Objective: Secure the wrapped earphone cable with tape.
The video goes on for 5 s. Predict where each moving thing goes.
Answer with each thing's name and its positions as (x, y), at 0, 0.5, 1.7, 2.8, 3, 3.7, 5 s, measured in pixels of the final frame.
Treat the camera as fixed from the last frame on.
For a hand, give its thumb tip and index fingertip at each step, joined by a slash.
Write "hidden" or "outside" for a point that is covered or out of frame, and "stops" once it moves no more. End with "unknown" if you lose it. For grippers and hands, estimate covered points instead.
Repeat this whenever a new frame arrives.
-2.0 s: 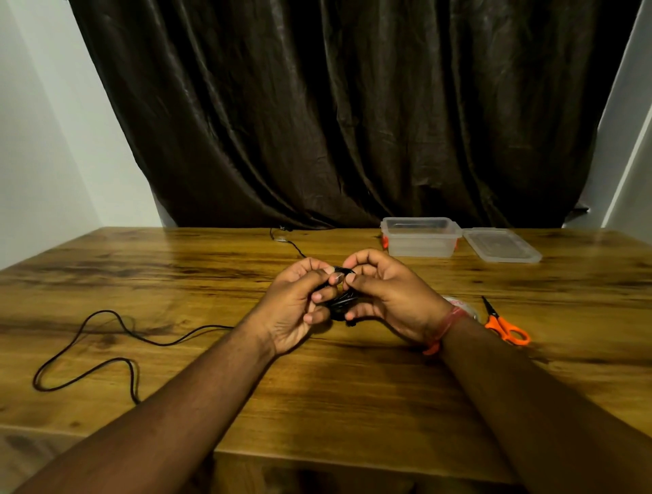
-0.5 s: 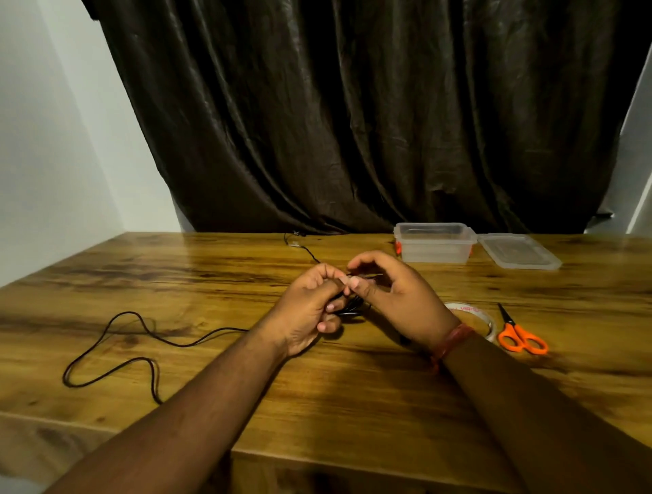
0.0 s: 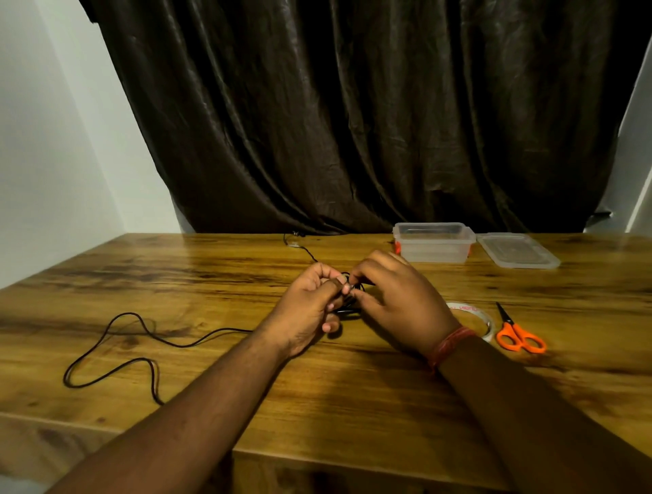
coiled black earphones: (350, 298) (347, 293) (352, 288) (352, 288) (350, 289) (362, 306) (364, 302)
left hand: (342, 278)/(342, 279) (341, 275)/(340, 279) (352, 282)/(350, 283) (353, 280)/(348, 282) (351, 280)/(348, 281) (358, 286)/(360, 295) (356, 285)/(354, 288)
right hand: (351, 291)/(353, 282) (358, 282)/(353, 278) (354, 286)/(360, 294) (358, 288)/(368, 285) (360, 287)/(359, 281) (384, 254)/(382, 261) (380, 259)/(375, 261)

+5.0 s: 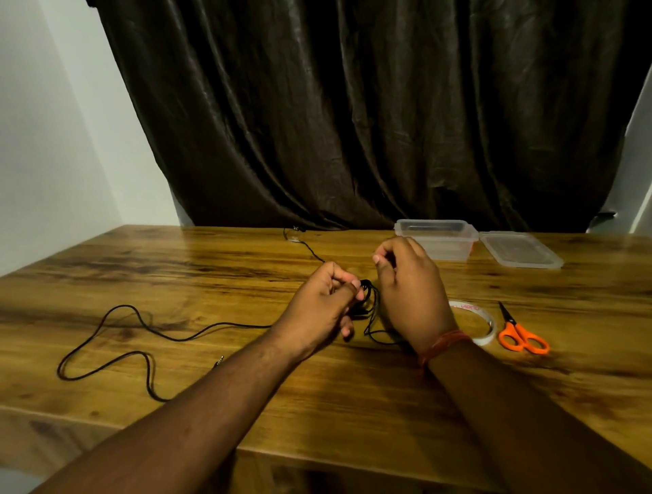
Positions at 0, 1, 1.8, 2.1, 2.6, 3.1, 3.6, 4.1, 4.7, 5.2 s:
coiled black earphones: (364, 299) (353, 304) (358, 292) (357, 289) (362, 290) (358, 288) (366, 300) (378, 306) (370, 306) (359, 306)
left hand: (356, 281)/(354, 285) (352, 282)/(350, 285) (342, 273)/(343, 277) (344, 268)/(338, 275) (354, 283)/(341, 276) (358, 285)/(349, 282) (362, 289)/(355, 289) (371, 298)/(367, 295) (365, 288)/(358, 289) (356, 283)/(347, 285)
right hand: (381, 255)/(377, 258) (360, 293)/(359, 291) (350, 296)/(347, 281) (366, 291)/(351, 274) (367, 287)/(353, 275) (366, 286)/(357, 278) (376, 269)/(361, 272) (371, 284)/(364, 273) (368, 274)/(365, 267) (361, 285)/(353, 267)

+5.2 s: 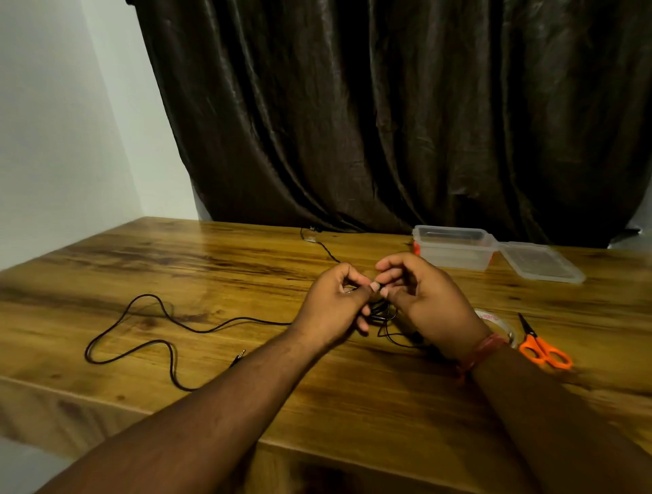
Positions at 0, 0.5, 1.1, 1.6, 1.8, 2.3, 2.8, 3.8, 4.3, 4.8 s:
coiled black earphones: (379, 309) (381, 310) (387, 307) (383, 294) (386, 304) (389, 307) (388, 301) (375, 297) (378, 303) (378, 304)
left hand: (376, 286)/(367, 287) (375, 290)/(380, 287) (381, 286)/(382, 282) (372, 278)/(373, 273) (380, 281)/(376, 281) (378, 286)/(378, 283) (376, 282)/(376, 276) (374, 279)/(373, 279) (374, 277)/(376, 275) (374, 281)/(372, 281)
right hand: (382, 288)/(376, 270) (389, 293)/(379, 280) (387, 288)/(382, 267) (388, 277)/(385, 271) (383, 281)/(380, 276) (385, 282)/(383, 276) (385, 283)/(384, 275) (380, 291)/(383, 273) (385, 287)/(383, 279) (386, 287)/(387, 279)

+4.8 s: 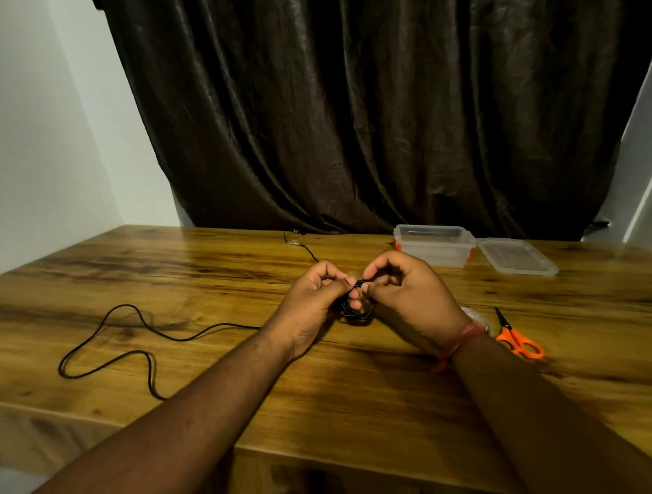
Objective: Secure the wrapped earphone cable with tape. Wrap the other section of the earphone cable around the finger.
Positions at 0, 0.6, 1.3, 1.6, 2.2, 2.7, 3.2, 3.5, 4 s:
coiled black earphones: (357, 304) (360, 310) (354, 309) (357, 306) (361, 302) (360, 304) (354, 294) (340, 283) (326, 251)
white tape roll: (465, 325) (465, 325) (465, 325) (465, 325) (465, 325) (465, 325) (465, 325) (459, 329) (381, 295)
left hand: (352, 282)/(350, 282) (357, 288)/(350, 287) (354, 286)/(345, 286) (356, 285)/(349, 285) (354, 285)/(353, 276) (350, 291)/(366, 286) (335, 269)/(360, 280) (326, 268)/(349, 273) (360, 291)/(347, 265)
right hand: (365, 287)/(365, 279) (363, 288)/(363, 283) (355, 287)/(356, 278) (362, 287)/(363, 278) (367, 279)/(368, 276) (365, 279)/(367, 276) (381, 271)/(381, 259) (435, 304)/(442, 302) (393, 300)/(387, 303)

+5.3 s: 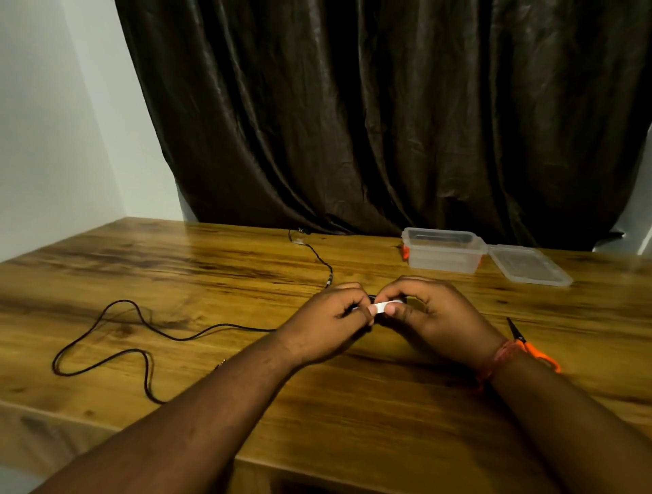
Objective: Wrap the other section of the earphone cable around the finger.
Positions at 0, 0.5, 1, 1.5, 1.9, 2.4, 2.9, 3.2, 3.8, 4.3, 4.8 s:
left hand: (376, 305)/(375, 321) (370, 306)/(371, 323) (369, 298)/(378, 311) (376, 303)/(386, 315) (371, 305)/(387, 313) (377, 305)/(377, 326) (376, 299)/(381, 316) (373, 299)/(377, 319) (368, 313)/(369, 331) stops
right hand: (386, 305)/(377, 302) (383, 313)/(380, 304) (399, 293)/(393, 294) (392, 296)/(388, 305) (391, 294)/(388, 305) (390, 300)/(386, 304) (404, 288)/(396, 294) (403, 286)/(400, 296) (393, 295)/(390, 307) (392, 296)/(388, 309) (386, 311)/(381, 313)

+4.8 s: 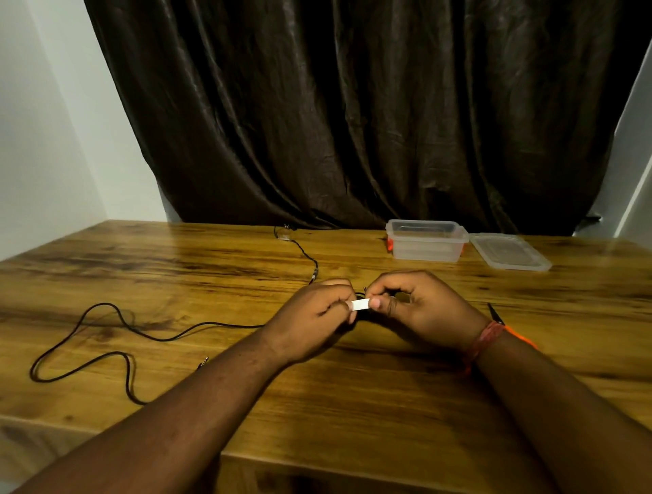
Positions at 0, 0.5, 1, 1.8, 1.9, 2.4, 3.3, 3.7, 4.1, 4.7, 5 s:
coiled black earphones: (361, 295) (361, 297) (362, 292) (342, 269) (342, 269) (341, 271) (340, 266) (339, 268) (327, 257) (330, 262) (325, 265)
white tape roll: (365, 305) (364, 305) (369, 302) (375, 282) (374, 282) (369, 285) (371, 281) (371, 280) (368, 280) (369, 288) (358, 302)
left hand: (352, 305)/(352, 323) (352, 308)/(350, 320) (354, 300)/(360, 318) (350, 284)/(351, 283) (347, 285)/(350, 284) (345, 287)/(344, 290) (339, 277)/(349, 284) (339, 281)/(347, 286) (328, 271)/(336, 273) (322, 265)/(331, 267) (319, 267)/(328, 266)
right hand: (368, 301)/(363, 304) (367, 302)/(364, 303) (370, 298)/(367, 300) (363, 291)/(363, 289) (363, 292)/(364, 289) (360, 291)/(359, 290) (375, 283)/(373, 286) (380, 283)/(375, 285) (387, 277)/(384, 290) (394, 276)/(384, 284) (414, 265)/(406, 264)

